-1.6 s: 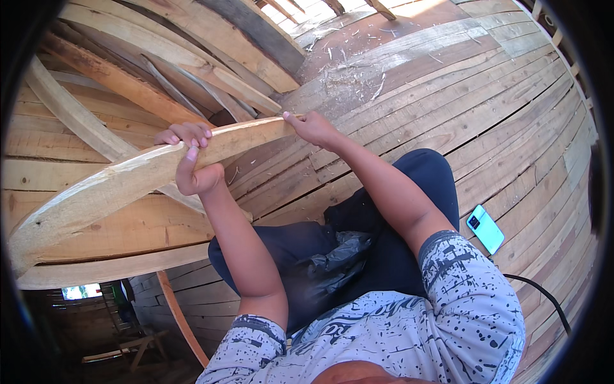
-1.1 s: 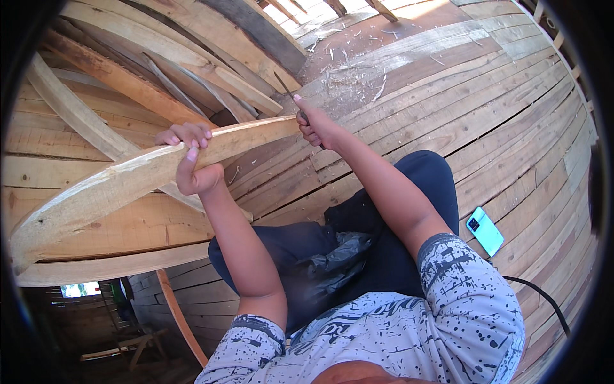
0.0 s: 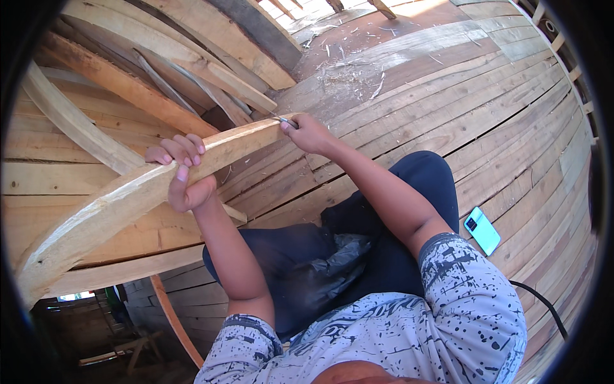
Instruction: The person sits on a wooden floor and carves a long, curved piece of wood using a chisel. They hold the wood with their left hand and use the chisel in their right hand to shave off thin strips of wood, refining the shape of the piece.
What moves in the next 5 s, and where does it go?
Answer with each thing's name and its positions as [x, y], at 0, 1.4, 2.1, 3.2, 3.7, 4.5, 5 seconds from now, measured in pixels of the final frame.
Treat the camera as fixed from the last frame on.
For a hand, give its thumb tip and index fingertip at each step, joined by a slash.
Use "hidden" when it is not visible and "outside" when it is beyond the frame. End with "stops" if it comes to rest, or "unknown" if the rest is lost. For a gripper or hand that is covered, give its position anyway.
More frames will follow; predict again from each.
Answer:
long curved wooden piece: [158, 182] [182, 166] [178, 166] [181, 165] [180, 163] [180, 164] [184, 171]
metal carving blade with dark handle: [282, 119] [281, 121] [286, 113] [289, 121] [296, 121] [290, 117] [268, 126]
left hand: [184, 170]/[164, 160] [164, 170]/[146, 163] [163, 170]/[146, 163] [163, 168]/[145, 164] [165, 169]/[146, 163] [165, 170]/[147, 164] [167, 165]/[147, 159]
right hand: [283, 123]/[292, 131] [281, 121]/[294, 135] [290, 115]/[300, 130] [291, 120]/[302, 133] [296, 120]/[308, 133] [286, 125]/[297, 119] [274, 147]/[279, 111]

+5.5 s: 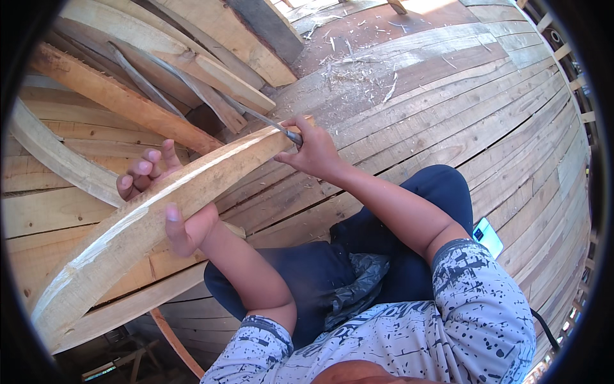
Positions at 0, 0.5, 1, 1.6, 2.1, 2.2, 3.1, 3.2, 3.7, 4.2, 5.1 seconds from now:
metal carving blade with dark handle: [278, 127] [276, 129] [288, 116] [285, 122] [288, 116] [288, 116] [283, 119] [282, 120] [287, 123] stops
left hand: [169, 205]/[124, 177] [186, 174]/[183, 165] [187, 181]/[181, 170] [208, 184]/[196, 170] [209, 186]/[198, 169] [207, 185]/[197, 169] [209, 188]/[196, 171] [208, 188]/[197, 171] [204, 187]/[191, 171] [207, 186]/[193, 171] [214, 176]/[192, 163]
right hand: [278, 157]/[287, 127] [277, 150]/[290, 125] [302, 121]/[302, 131] [289, 123]/[311, 143] [294, 120]/[304, 135] [296, 121]/[303, 133] [287, 121]/[308, 143] [288, 120]/[308, 143] [298, 123]/[310, 139] [297, 123]/[305, 138] [297, 133]/[303, 139]

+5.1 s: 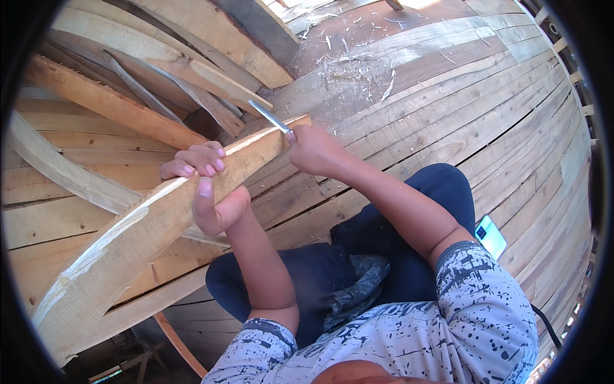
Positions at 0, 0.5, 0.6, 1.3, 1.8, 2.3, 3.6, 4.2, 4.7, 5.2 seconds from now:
long curved wooden piece: [177, 204] [186, 207] [190, 205] [188, 207] [182, 209] [184, 203] [183, 200] [175, 200] stops
metal carving blade with dark handle: [282, 127] [287, 127] [302, 116] [296, 119] [291, 126] [293, 120] [284, 122] stops
left hand: [208, 183]/[186, 171] [223, 188]/[201, 173] [229, 190]/[205, 174] [230, 191]/[205, 175] [216, 204]/[196, 186] [220, 190]/[193, 174] [217, 186]/[195, 171] [207, 181]/[184, 170] [205, 185]/[185, 173] [213, 185]/[189, 172]
right hand: [295, 134]/[302, 140] [298, 133]/[307, 140] [301, 134]/[310, 139] [303, 134]/[308, 138] [302, 141]/[308, 144] [308, 143]/[313, 141] [299, 116]/[304, 140] stops

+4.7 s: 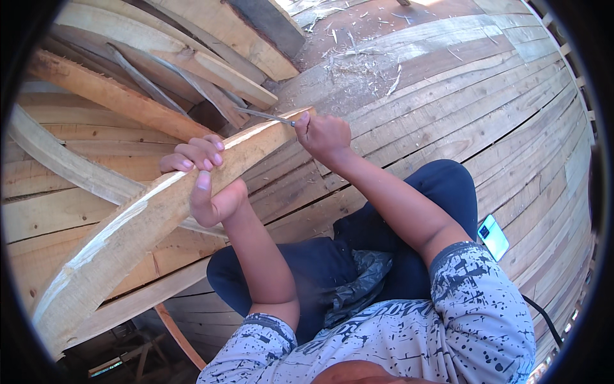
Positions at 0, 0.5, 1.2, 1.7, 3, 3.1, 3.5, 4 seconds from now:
left hand: [206, 178]/[186, 165] [214, 177]/[191, 164] [223, 178]/[197, 166] [220, 175]/[193, 163] [208, 181]/[187, 166] [208, 182]/[186, 167] [213, 178]/[190, 163] [211, 175]/[188, 163]

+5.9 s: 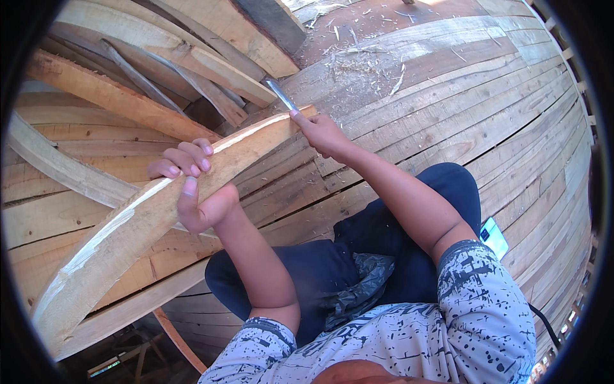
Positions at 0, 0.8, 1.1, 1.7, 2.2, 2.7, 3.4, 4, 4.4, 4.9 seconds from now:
long curved wooden piece: [166, 204] [169, 203] [168, 203] [164, 204] [159, 208] [161, 205] [162, 204] [157, 214] [160, 213] [163, 217]
metal carving blade with dark handle: [290, 106] [314, 84] [338, 76] [323, 109] [349, 92] [355, 94] [366, 80] [277, 128] [275, 132] [266, 132]
left hand: [192, 185]/[172, 172] [196, 185]/[177, 172] [195, 185]/[175, 172] [148, 219]/[132, 212] [147, 218]/[130, 214] [145, 215]/[131, 210] [149, 209]/[133, 202] [175, 203]/[156, 190] [183, 202]/[162, 186] [197, 202]/[170, 184]
right hand: [292, 111]/[307, 136] [314, 90]/[325, 115] [337, 85]/[338, 94] [335, 120]/[331, 117] [348, 109]/[353, 105] [363, 107]/[364, 101] [373, 97]/[378, 92] [292, 137]/[293, 133] [285, 138]/[295, 145] [288, 136]/[301, 142]

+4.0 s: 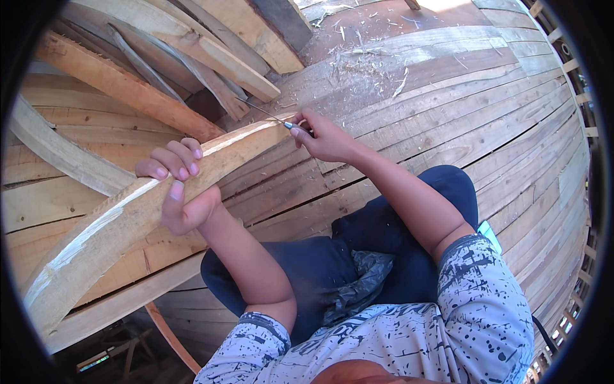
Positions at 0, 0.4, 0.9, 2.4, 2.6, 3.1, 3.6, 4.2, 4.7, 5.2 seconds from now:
long curved wooden piece: [159, 200] [163, 198] [167, 202] [169, 198] [169, 196] [167, 198] [165, 198] [166, 195] [172, 196] [177, 197]
left hand: [180, 189]/[160, 174] [188, 188]/[167, 170] [203, 188]/[177, 167] [206, 184]/[178, 164] [204, 184]/[177, 164] [203, 184]/[173, 165] [200, 183]/[174, 165] [201, 182]/[173, 164] [205, 185]/[178, 165] [213, 184]/[187, 163]

